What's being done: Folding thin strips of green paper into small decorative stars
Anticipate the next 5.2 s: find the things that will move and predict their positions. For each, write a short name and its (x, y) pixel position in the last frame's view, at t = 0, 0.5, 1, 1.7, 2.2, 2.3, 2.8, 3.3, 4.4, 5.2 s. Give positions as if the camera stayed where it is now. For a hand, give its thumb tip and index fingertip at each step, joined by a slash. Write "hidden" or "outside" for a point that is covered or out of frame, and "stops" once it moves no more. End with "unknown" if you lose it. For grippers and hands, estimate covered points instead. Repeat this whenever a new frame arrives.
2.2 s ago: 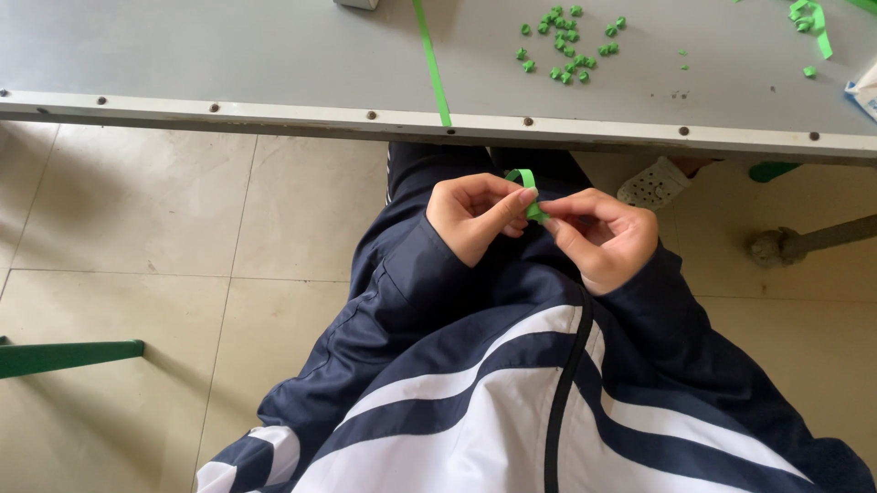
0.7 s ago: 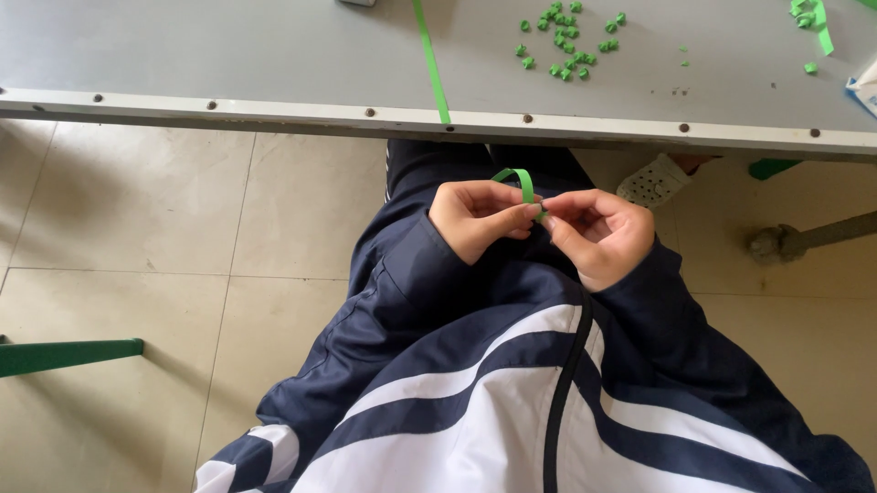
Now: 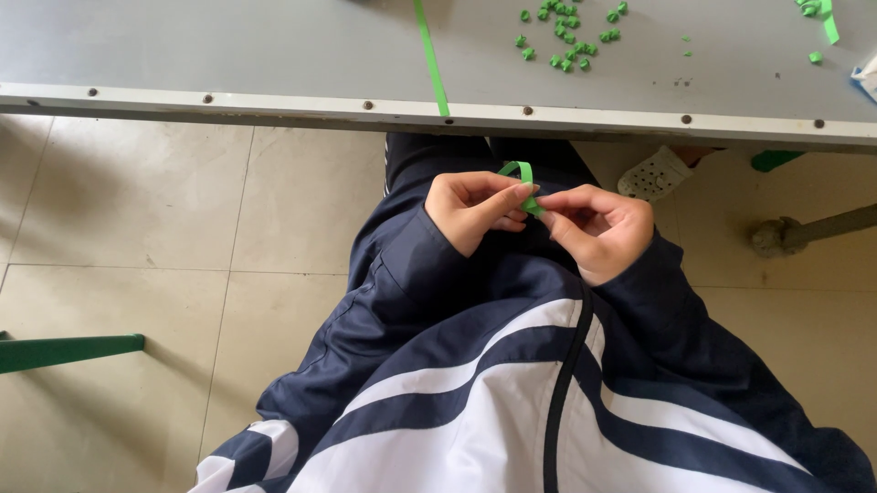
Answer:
green paper strip with a folded end: (529, 192) (529, 191) (528, 179) (527, 180) (533, 184) (533, 184) (534, 186) (540, 180) (553, 232) (560, 237)
left hand: (529, 188)/(527, 187) (531, 187)/(529, 184) (537, 193)/(531, 187) (542, 200)/(530, 182) (544, 199)/(540, 182) (545, 200)/(542, 185) (550, 206)/(546, 181) (538, 223)/(539, 165) (528, 201)/(534, 177) (533, 199)/(532, 175)

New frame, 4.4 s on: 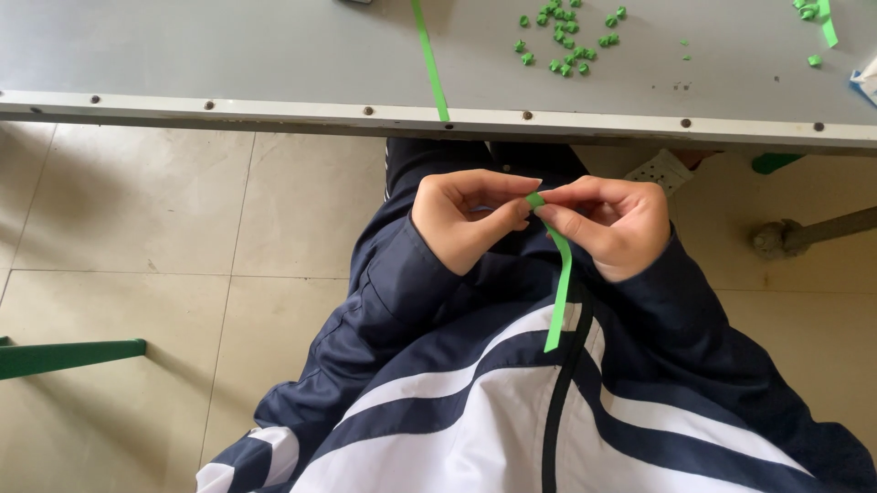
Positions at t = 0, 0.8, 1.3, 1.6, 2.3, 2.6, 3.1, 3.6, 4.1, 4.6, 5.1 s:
green paper strip with a folded end: (554, 236) (561, 241) (572, 251) (569, 249) (537, 207) (532, 207) (530, 206) (531, 214) (535, 210) (540, 205) (543, 213)
left hand: (528, 205)/(534, 182) (534, 203)/(532, 179) (538, 193)/(538, 190) (528, 193)/(532, 195) (541, 188)/(540, 182) (535, 188)/(536, 187) (524, 193)/(527, 194) (526, 202)/(528, 208) (530, 198)/(531, 203) (544, 209)/(539, 189) (533, 216)/(533, 201)
right hand: (538, 212)/(545, 195) (544, 208)/(551, 196) (542, 210)/(552, 203) (542, 213)/(547, 207) (541, 204)/(547, 197) (536, 208)/(541, 194) (538, 204)/(542, 189) (540, 203)/(542, 201) (544, 197)/(545, 201) (547, 191)/(548, 191) (554, 194)/(563, 180)

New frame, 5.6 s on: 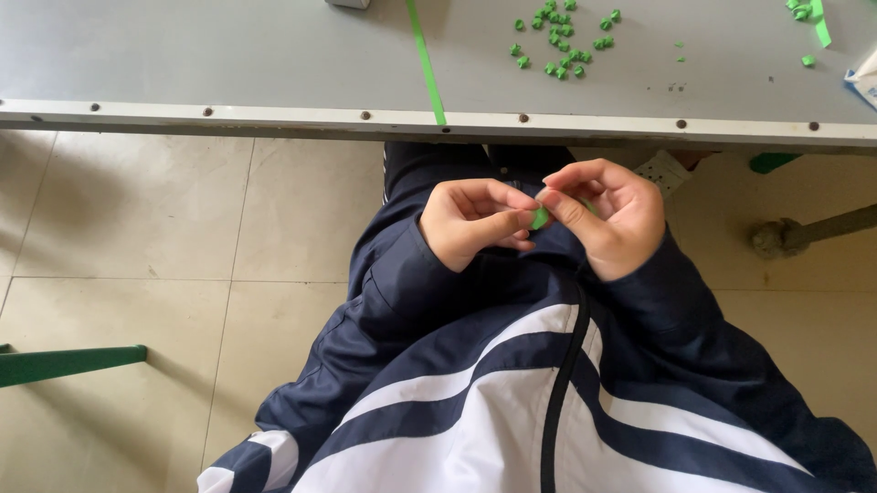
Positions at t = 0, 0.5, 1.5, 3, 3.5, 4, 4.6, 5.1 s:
green paper strip with a folded end: (540, 218) (545, 184) (528, 187) (531, 169) (606, 172) (560, 234) (570, 215) (568, 224)
left hand: (532, 217)/(531, 204) (534, 197)/(532, 181) (442, 206)/(455, 206) (559, 213)/(552, 198) (548, 216)/(551, 201) (546, 203)/(556, 206) (557, 216)/(561, 220) (563, 227)/(557, 224)
right hand: (541, 191)/(554, 177) (544, 195)/(554, 189) (570, 188)/(573, 194) (585, 195)/(572, 178) (555, 212)/(557, 198) (611, 228)/(578, 221) (577, 231)/(583, 221) (573, 251)/(576, 241)

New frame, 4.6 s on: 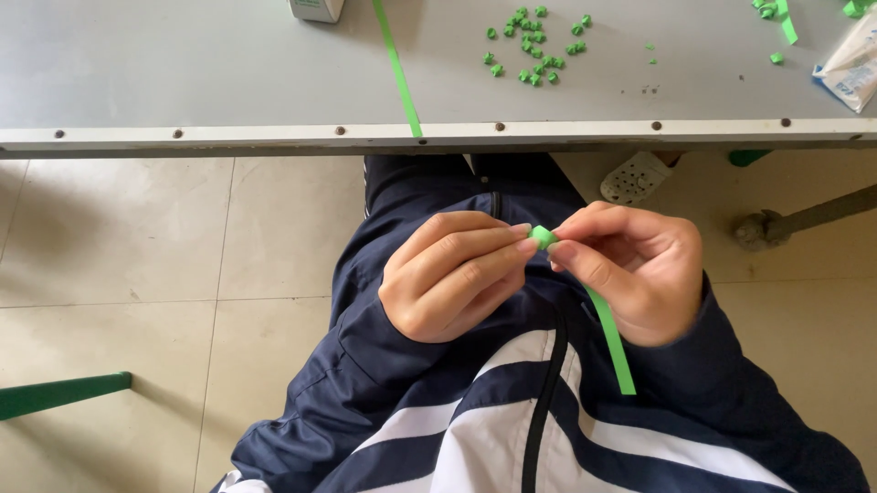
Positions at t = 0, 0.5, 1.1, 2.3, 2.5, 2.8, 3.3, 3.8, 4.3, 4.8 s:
green paper strip with a folded end: (544, 238) (542, 247) (545, 249) (527, 236) (532, 238) (533, 234) (553, 289) (521, 244) stops
left hand: (527, 245)/(532, 249) (532, 259)/(528, 253) (535, 242)/(533, 253) (524, 224)/(523, 209) (527, 224)/(527, 213) (522, 241)/(531, 216) (522, 233)/(524, 230) (517, 231)/(518, 235) (521, 246)/(525, 231) (524, 247)/(529, 220)
right hand: (554, 250)/(560, 240) (551, 271)/(553, 260) (544, 257)/(555, 246) (525, 245)/(535, 236) (531, 241)/(540, 237) (534, 234)/(545, 231) (521, 242)/(540, 233) (524, 249)/(533, 237) (532, 245)/(539, 237) (527, 251)/(534, 237)

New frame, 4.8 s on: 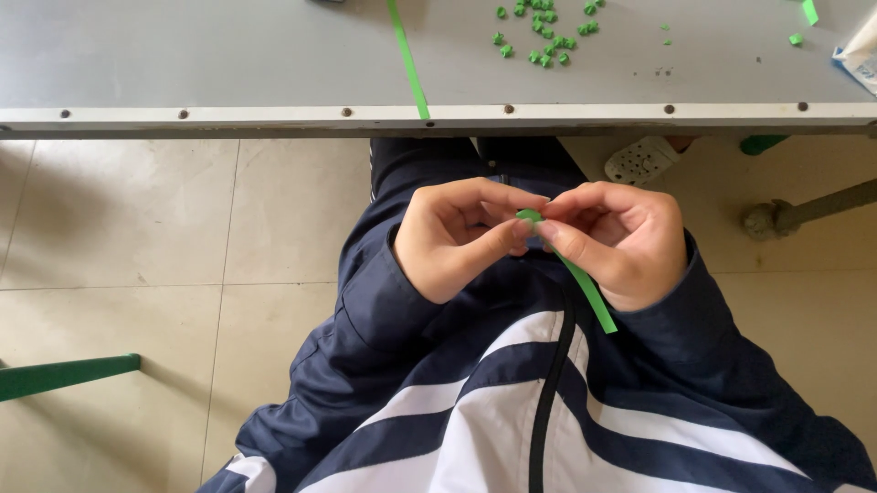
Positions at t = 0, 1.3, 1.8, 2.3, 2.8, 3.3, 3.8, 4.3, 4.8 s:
green paper strip with a folded end: (530, 218) (518, 219) (531, 213) (536, 213) (544, 236) (534, 217) (527, 205) (523, 212) (519, 218)
left hand: (534, 224)/(540, 197) (513, 198)/(511, 202) (522, 207)/(526, 198) (528, 216)/(532, 198) (531, 214)/(530, 194) (530, 201)/(527, 192) (537, 211)/(529, 190) (521, 197)/(525, 194) (516, 203)/(521, 201)
right hand: (537, 229)/(544, 215) (523, 232)/(530, 220) (538, 224)/(540, 216) (537, 219)/(548, 207) (529, 220)/(540, 207) (523, 226)/(535, 208) (526, 218)/(534, 208) (527, 213)/(534, 205) (528, 211)/(538, 203)

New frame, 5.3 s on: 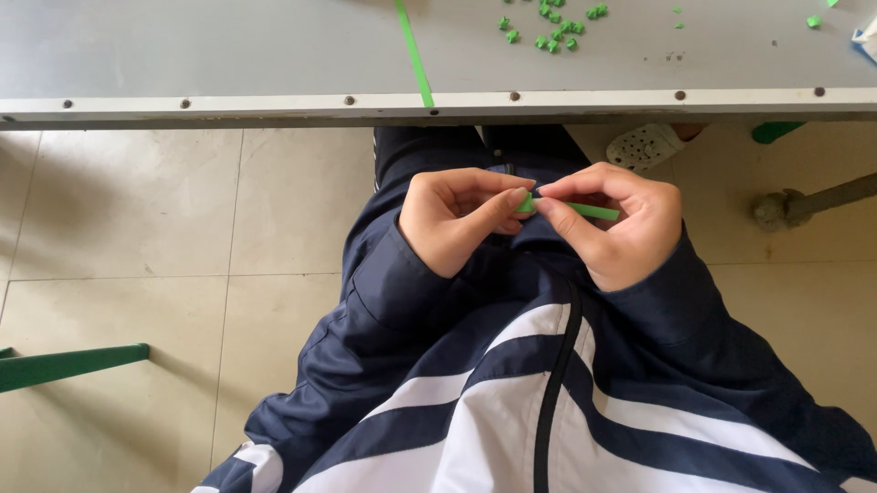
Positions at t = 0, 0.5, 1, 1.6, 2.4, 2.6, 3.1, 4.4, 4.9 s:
green paper strip with a folded end: (528, 205) (535, 207) (543, 202) (545, 190) (523, 192) (524, 192) (526, 192) hidden hidden
left hand: (525, 193)/(530, 183) (532, 199)/(536, 178) (541, 203)/(556, 181) (540, 200)/(545, 173) (521, 171)/(522, 169) (522, 169)/(523, 169) (524, 173)/(521, 160) (538, 184)/(553, 182) unknown
right hand: (537, 197)/(546, 193) (542, 209)/(551, 201) (549, 199)/(564, 199) (538, 197)/(553, 196) (527, 205)/(539, 193) stops

